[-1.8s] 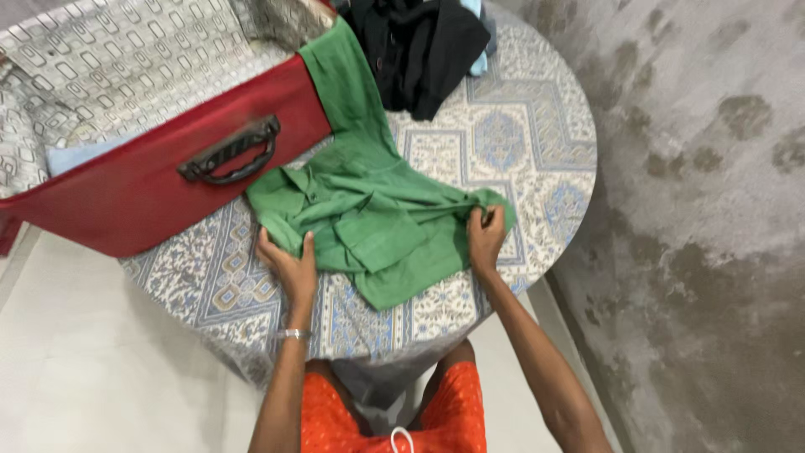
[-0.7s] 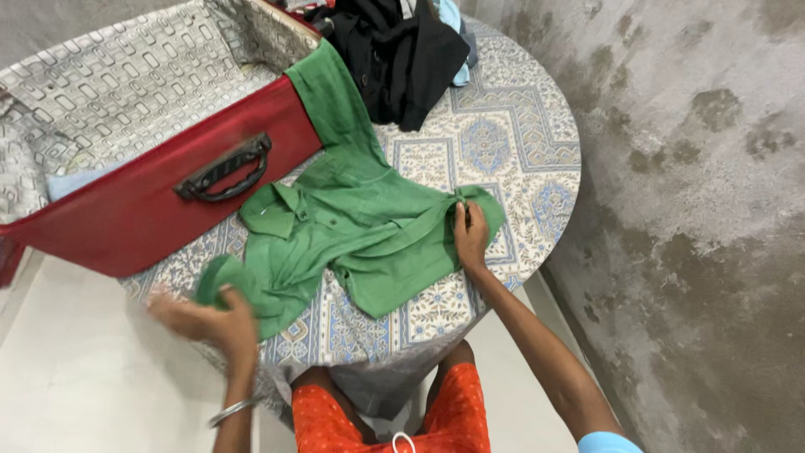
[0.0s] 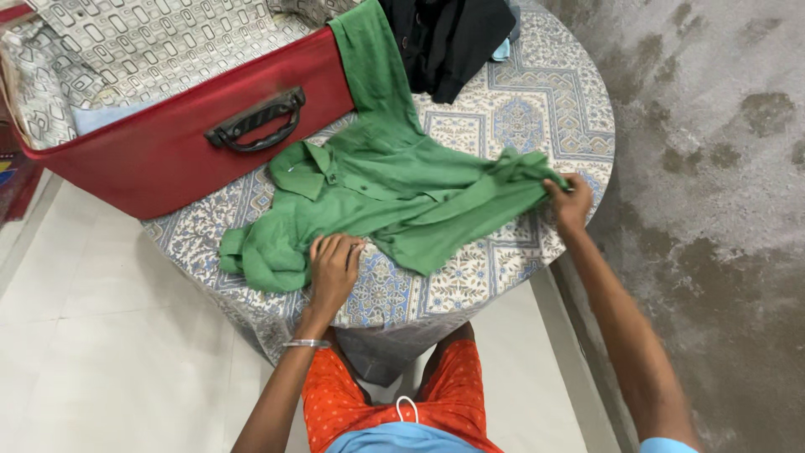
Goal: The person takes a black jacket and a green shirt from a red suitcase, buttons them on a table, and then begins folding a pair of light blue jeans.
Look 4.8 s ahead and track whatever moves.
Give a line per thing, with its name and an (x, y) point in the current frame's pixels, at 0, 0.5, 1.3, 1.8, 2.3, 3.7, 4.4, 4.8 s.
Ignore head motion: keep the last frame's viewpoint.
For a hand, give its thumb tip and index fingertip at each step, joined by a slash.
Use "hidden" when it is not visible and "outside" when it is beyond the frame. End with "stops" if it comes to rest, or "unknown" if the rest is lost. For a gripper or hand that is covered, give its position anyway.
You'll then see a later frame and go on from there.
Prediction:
green button-up shirt: (387, 195) (396, 194) (393, 222) (397, 227) (392, 214) (405, 216) (394, 207) (396, 200)
left hand: (361, 247)/(358, 240) (347, 244)/(346, 237) (461, 346)/(461, 338) (378, 251)/(376, 241) (361, 260)/(359, 252) (400, 160)/(393, 156) (386, 152)/(375, 140) (381, 148)/(374, 134)
right hand: (545, 181)/(555, 180) (501, 204)/(497, 189) (525, 186)/(521, 184) (427, 194)/(425, 190) (319, 177)/(334, 161) (416, 167)/(430, 149) (397, 157)/(410, 137) (388, 149)/(400, 131)

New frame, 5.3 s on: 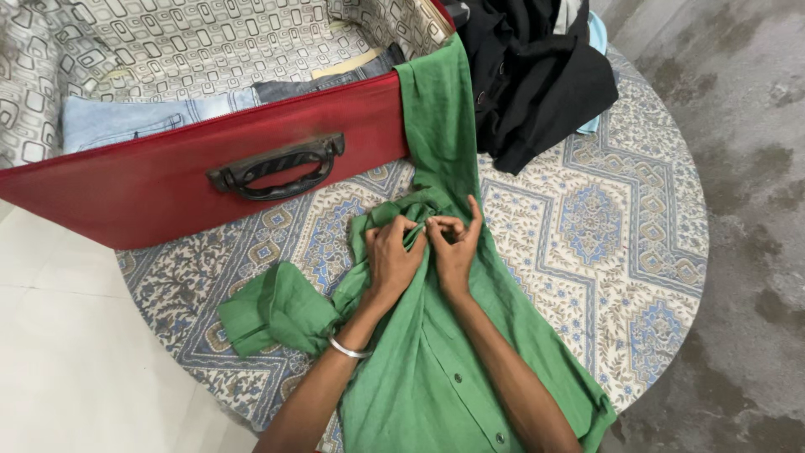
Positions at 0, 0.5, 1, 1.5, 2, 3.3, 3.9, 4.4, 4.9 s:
green button-up shirt: (425, 302) (428, 303) (430, 298) (426, 304) (429, 298) (429, 315) (427, 326) stops
left hand: (424, 233)/(413, 227) (424, 236)/(416, 225) (425, 236)/(417, 229) (432, 247)/(424, 234) (438, 258)/(421, 238) (417, 281)/(414, 266) (426, 283)/(416, 270) (423, 278)/(407, 258) (423, 285)/(404, 262)
right hand: (431, 223)/(468, 198) (435, 228)/(441, 216) (436, 230)/(443, 209) (436, 227)/(442, 212) (439, 216)/(444, 206) (431, 277)/(431, 267) (436, 274)/(438, 271) (435, 278)/(438, 272) (436, 282)/(439, 277)

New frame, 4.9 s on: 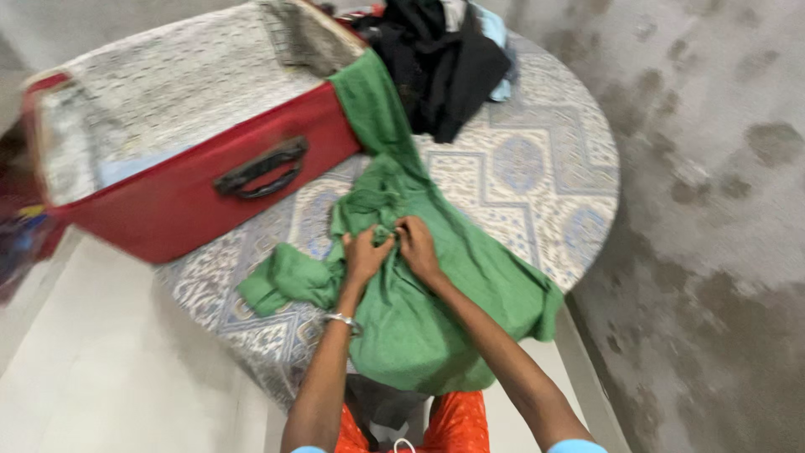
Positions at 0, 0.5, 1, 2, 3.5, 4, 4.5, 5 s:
left hand: (394, 238)/(377, 226) (390, 237)/(380, 232) (390, 240)/(382, 234) (371, 222)/(366, 219) (376, 209)/(356, 194) (403, 261)/(399, 254) (402, 262)/(400, 257) (407, 271)/(405, 254)
right hand: (400, 230)/(402, 226) (399, 230)/(402, 219) (398, 229)/(406, 214) (402, 253)/(403, 240) (430, 235)/(429, 227) (411, 252)/(411, 240) (408, 255)/(415, 234) (421, 248)/(427, 233)

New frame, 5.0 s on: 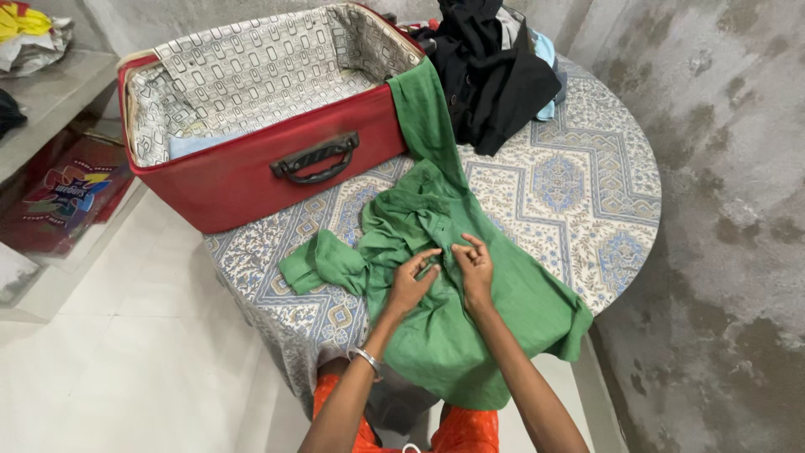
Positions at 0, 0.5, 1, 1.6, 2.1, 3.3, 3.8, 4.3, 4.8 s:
left hand: (440, 269)/(439, 253) (462, 284)/(453, 269) (463, 297)/(456, 281) (449, 270)/(444, 263) (453, 271)/(448, 267) (451, 273)/(444, 267) (451, 276)/(449, 266) (454, 271)/(450, 266) (462, 280)/(454, 274)
right hand: (455, 249)/(462, 235) (459, 246)/(466, 229) (463, 252)/(478, 234) (458, 267)/(468, 244) (460, 267)/(459, 260) (462, 269)/(460, 261) (463, 267)/(461, 260) (469, 263)/(468, 258) (468, 262)/(468, 254)

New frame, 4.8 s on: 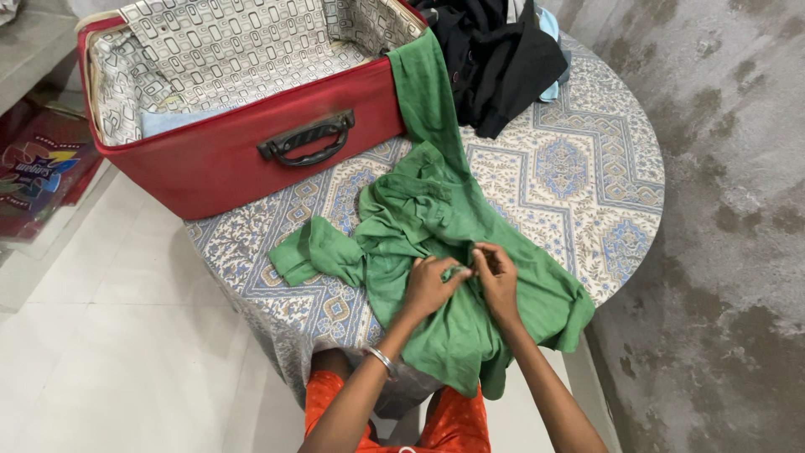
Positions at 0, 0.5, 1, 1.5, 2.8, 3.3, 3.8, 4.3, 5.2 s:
left hand: (467, 273)/(458, 266) (441, 247)/(439, 249) (440, 247)/(436, 254) (443, 249)/(439, 253) (462, 276)/(453, 268) (463, 277)/(455, 267) (465, 280)/(458, 273) (464, 277)/(455, 271) (467, 288)/(463, 277)
right hand: (474, 254)/(473, 246) (446, 282)/(451, 257) (453, 281)/(456, 266) (465, 278)/(465, 270) (470, 274)/(476, 259) (476, 276)/(481, 259) (477, 276)/(487, 260) (476, 277)/(483, 261) (479, 281)/(491, 253)

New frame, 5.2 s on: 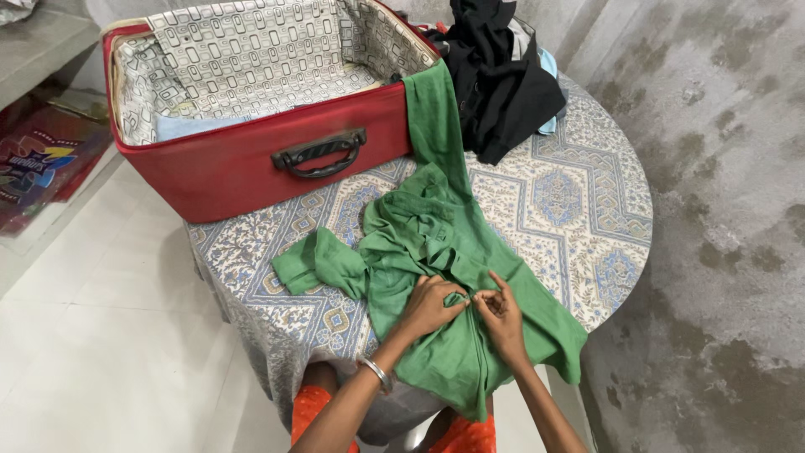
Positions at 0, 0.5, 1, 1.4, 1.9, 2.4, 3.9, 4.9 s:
left hand: (465, 306)/(462, 296) (457, 297)/(455, 291) (449, 289)/(442, 282) (452, 286)/(449, 276) (481, 336)/(480, 326) (477, 326)/(476, 317) (482, 325)/(472, 321) (475, 329)/(474, 322)
right hand: (477, 300)/(489, 274) (488, 298)/(496, 283) (527, 289)/(521, 284) (517, 291)/(516, 277) (486, 304)/(488, 288) (485, 348)/(500, 335) (496, 322)/(495, 319) (488, 321)/(483, 321)

